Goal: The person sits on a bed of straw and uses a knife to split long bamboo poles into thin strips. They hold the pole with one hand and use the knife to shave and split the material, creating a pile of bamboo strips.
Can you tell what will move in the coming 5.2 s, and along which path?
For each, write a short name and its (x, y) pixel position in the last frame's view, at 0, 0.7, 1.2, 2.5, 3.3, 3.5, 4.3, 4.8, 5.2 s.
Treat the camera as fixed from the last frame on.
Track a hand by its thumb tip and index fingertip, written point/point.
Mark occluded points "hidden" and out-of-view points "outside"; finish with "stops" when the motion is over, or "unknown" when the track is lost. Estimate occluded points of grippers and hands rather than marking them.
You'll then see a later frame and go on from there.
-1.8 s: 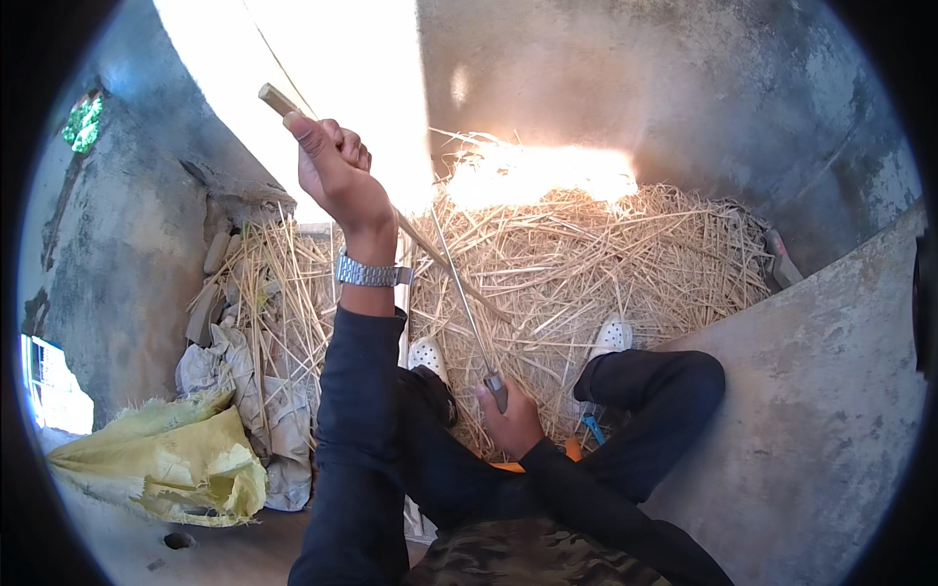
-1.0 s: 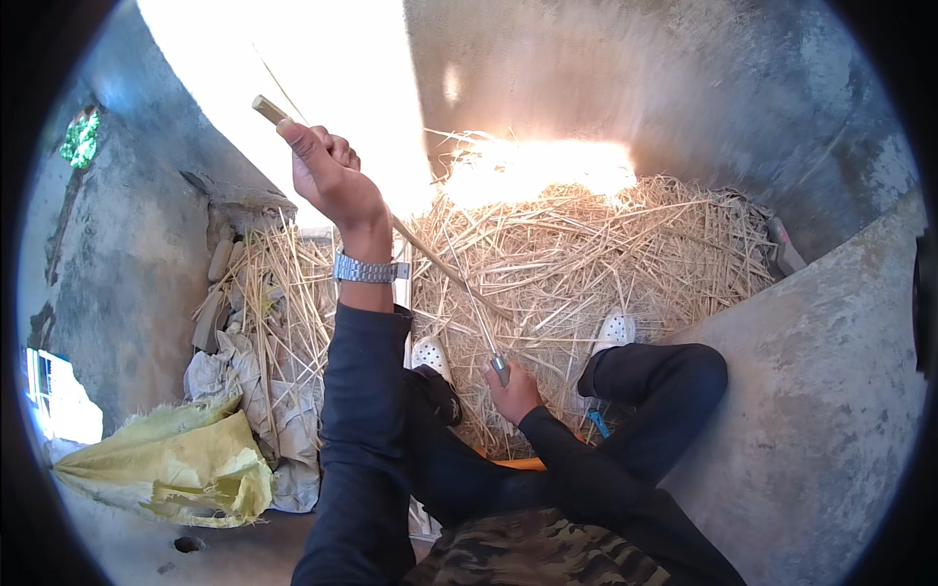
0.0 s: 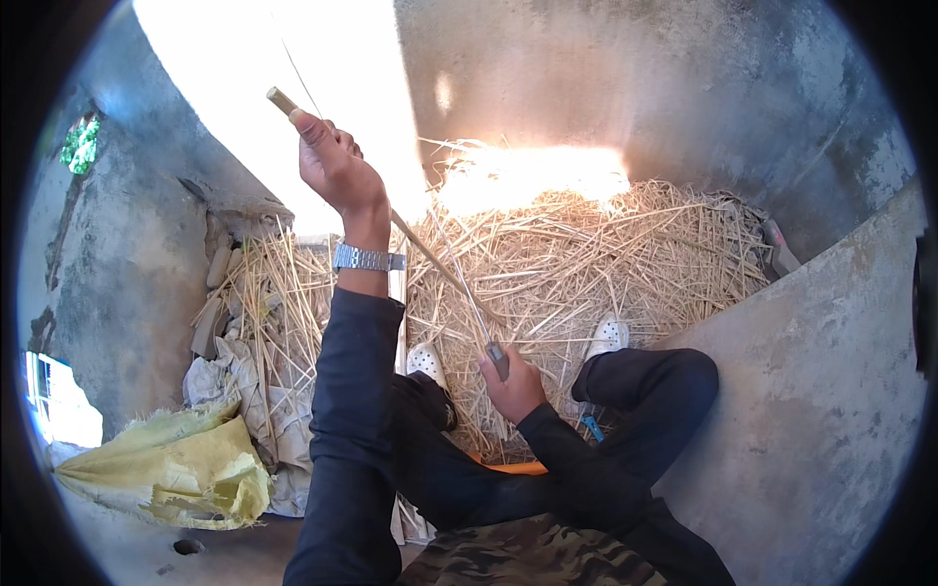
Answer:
long bamboo strip: (396, 218) (370, 220) (377, 219) (385, 222) (404, 211) (394, 210) (371, 226) stops
large machete knife: (469, 296) (427, 297) (427, 288) (473, 308) (496, 333) (476, 321) (489, 333) (517, 348) (530, 301)
left hand: (294, 116)/(333, 148) (248, 156)/(304, 161) (260, 158)/(318, 165) (273, 146)/(328, 155) (300, 121)/(349, 142) (281, 127)/(332, 140) (241, 158)/(292, 165) (249, 151)/(295, 168) (258, 140)/(305, 159)
right hand: (485, 357)/(498, 359) (445, 361)/(457, 364) (442, 362)/(458, 361) (475, 361)/(485, 366) (495, 376)/(504, 384) (478, 371)/(488, 372) (499, 379)/(509, 380) (518, 386)/(532, 389) (521, 366)/(527, 369)

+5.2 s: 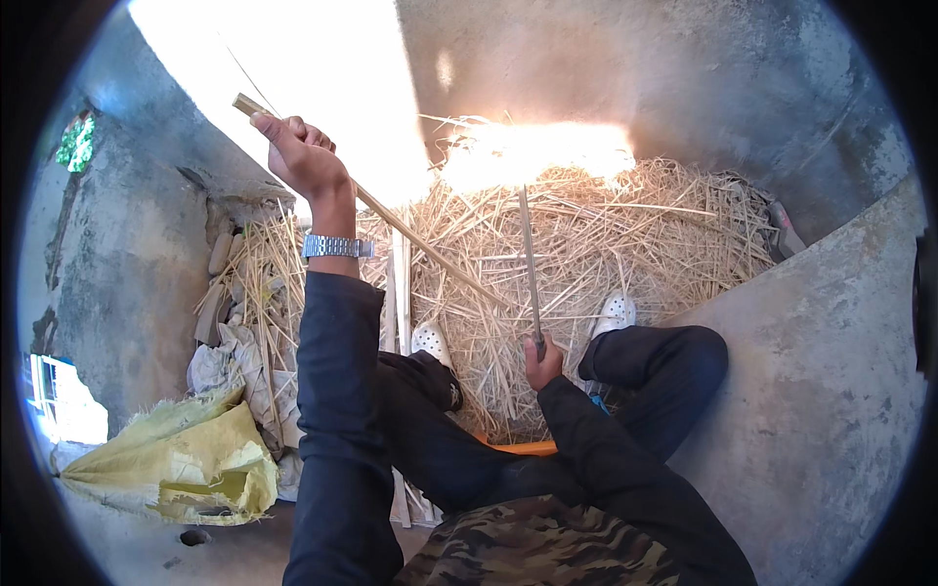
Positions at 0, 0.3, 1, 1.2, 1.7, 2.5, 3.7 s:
long bamboo strip: (374, 205) (366, 219) (323, 199) (312, 221) (313, 239) (331, 221) (343, 224)
large machete knife: (532, 278) (518, 338) (531, 269) (548, 261) (522, 292) (508, 322) (511, 329)
left hand: (251, 121)/(299, 139) (248, 123)/(287, 150) (191, 171)/(245, 172) (182, 193)/(240, 189) (224, 213)/(251, 204) (254, 173)/(283, 199) (267, 162)/(299, 192)
right hand: (525, 345)/(530, 348) (528, 370)/(540, 381) (533, 335)/(540, 337) (536, 338)/(542, 337) (529, 353)/(537, 356) (516, 357)/(528, 369) (522, 362)/(532, 379)

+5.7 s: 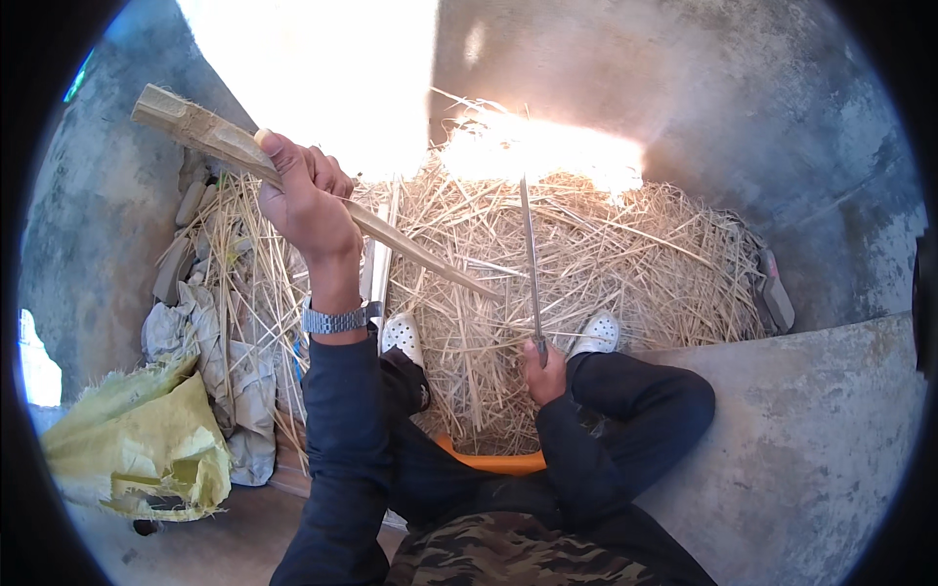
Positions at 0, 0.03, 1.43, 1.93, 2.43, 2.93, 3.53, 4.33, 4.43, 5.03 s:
long bamboo strip: (352, 212) (351, 210) (382, 201) (343, 201) (353, 207) (352, 210) (325, 206) (304, 212) stops
large machete knife: (532, 274) (530, 276) (508, 296) (494, 339) (497, 322) (499, 332) (520, 288) (506, 292) (507, 289) (489, 310)
left hand: (266, 133)/(304, 187) (265, 133)/(302, 191) (301, 107)/(331, 175) (253, 122)/(289, 165) (268, 116)/(306, 158) (269, 119)/(306, 162) (242, 127)/(271, 163) (213, 152)/(243, 182) (212, 152)/(242, 182) (215, 156)/(249, 186)
right hand: (526, 344)/(527, 355) (526, 345)/(527, 355) (510, 365)/(517, 366) (500, 383)/(508, 381) (500, 370)/(505, 369) (506, 382)/(512, 381) (514, 362)/(520, 367) (503, 363)/(510, 363) (501, 363)/(507, 363) (493, 363)/(499, 359)

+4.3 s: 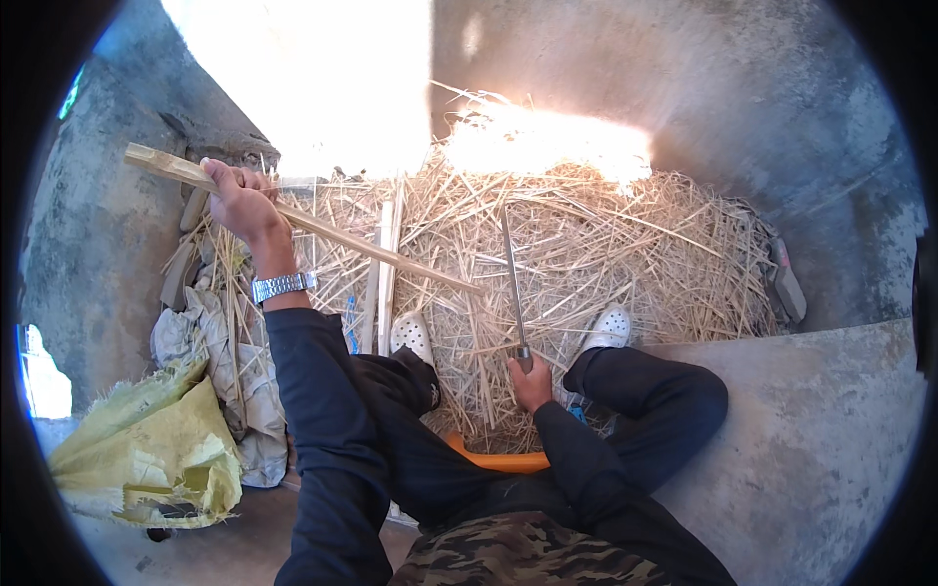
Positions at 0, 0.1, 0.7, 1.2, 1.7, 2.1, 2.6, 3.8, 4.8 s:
long bamboo strip: (300, 218) (300, 219) (302, 226) (311, 219) (315, 219) (291, 231) (319, 228) (341, 233) (617, 366)
large machete knife: (514, 289) (515, 285) (498, 307) (499, 325) (499, 331) (509, 318) (512, 290) (504, 298) (646, 306)
left hand: (204, 163)/(237, 191) (203, 163)/(235, 191) (206, 167)/(242, 195) (230, 158)/(262, 193) (239, 156)/(271, 194) (187, 173)/(232, 214) (229, 161)/(268, 200) (260, 148)/(292, 195) (659, 399)/(661, 379)
right hand: (512, 360)/(519, 361) (510, 361)/(517, 360) (502, 360)/(509, 356) (510, 377)/(517, 380) (511, 389)/(517, 390) (513, 377)/(521, 384) (513, 362)/(520, 359) (509, 369)/(515, 363) (600, 391)/(606, 394)

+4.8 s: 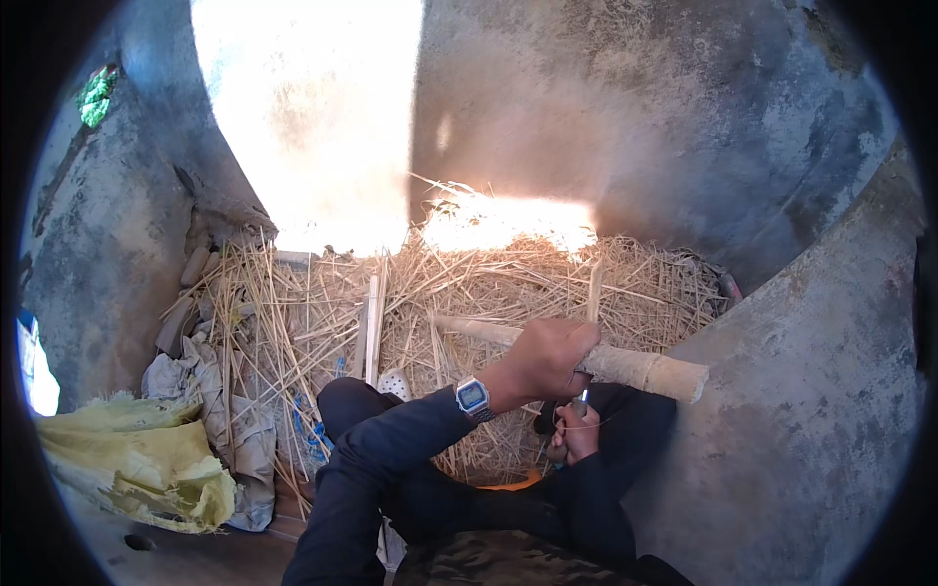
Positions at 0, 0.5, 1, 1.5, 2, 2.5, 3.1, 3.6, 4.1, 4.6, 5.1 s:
long bamboo strip: (550, 346) (503, 335) (432, 329) (421, 321) (432, 308) (412, 300) (381, 288) (393, 290) (405, 321) (369, 304) (460, 306)
large machete knife: (589, 334) (663, 392) (601, 431) (581, 469) (579, 462) hidden hidden (588, 431) hidden hidden hidden
blue utility knife: (557, 461) (557, 461) (557, 461) (557, 461) (557, 461) hidden hidden (620, 397) (523, 358) (623, 282) (614, 264)
left hand: (588, 370)/(583, 349) (581, 402)/(575, 394) (518, 347)/(507, 335) (469, 314)/(460, 299) (474, 296)/(472, 276) (446, 289)/(455, 261) (426, 268)/(429, 259) (439, 266)/(437, 267) (471, 321)/(478, 301) (431, 249)/(458, 277) (387, 304)/(437, 295)
right hand: (560, 408)/(566, 411) (647, 427)/(653, 431) (591, 480)/(604, 477) (568, 515)/(581, 514) (562, 516)/(576, 515) (565, 500)/(577, 499) (559, 469)/(567, 467) (601, 389)/(604, 382) (480, 329)/(477, 325) (577, 253)/(598, 222) (566, 175)/(565, 205)

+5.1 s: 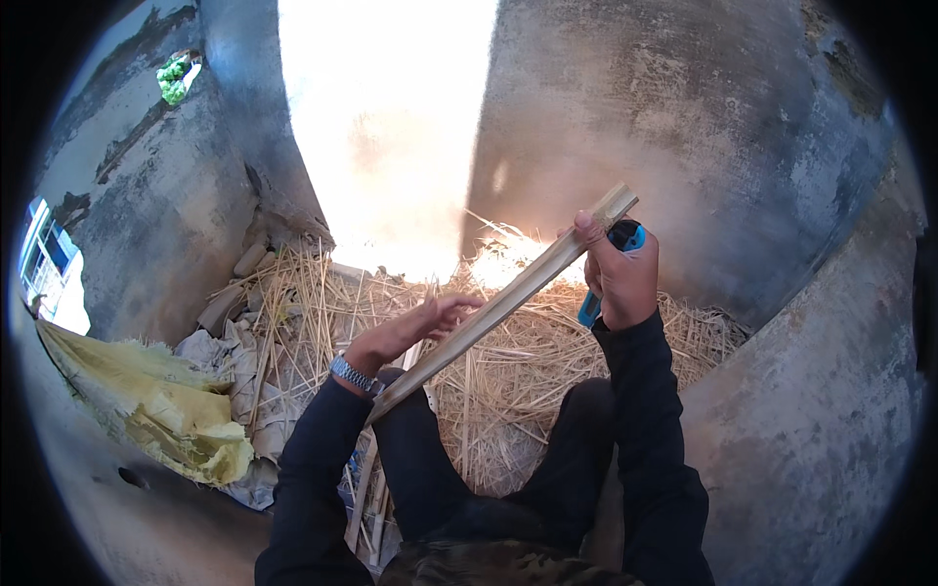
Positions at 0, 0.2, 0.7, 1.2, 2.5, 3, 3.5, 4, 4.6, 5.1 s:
long bamboo strip: (495, 311) (509, 311) (471, 309) (489, 320) (506, 332) (503, 338) (506, 338) (497, 331) (492, 337) (482, 341)
blue utility knife: (607, 274) (626, 260) (585, 298) (558, 307) (533, 332) (523, 345) (530, 348) (668, 349) hidden hidden
left hand: (438, 301)/(478, 308) (441, 384)/(446, 393) (479, 317)/(472, 340) (501, 321)/(504, 337) (527, 354)/(526, 344) (522, 368)/(516, 354) (519, 360)/(511, 342) (510, 341)/(495, 308) (510, 342)/(497, 309) (502, 346)/(495, 318)
right hand: (583, 214)/(583, 239) (617, 200)/(609, 219) (603, 260)/(591, 263) (565, 295)/(565, 277) (532, 337)/(531, 318) (535, 358)/(538, 352) (543, 377)/(548, 377) (667, 379)/(667, 376) (579, 510)/(584, 513) (578, 515)/(582, 519)

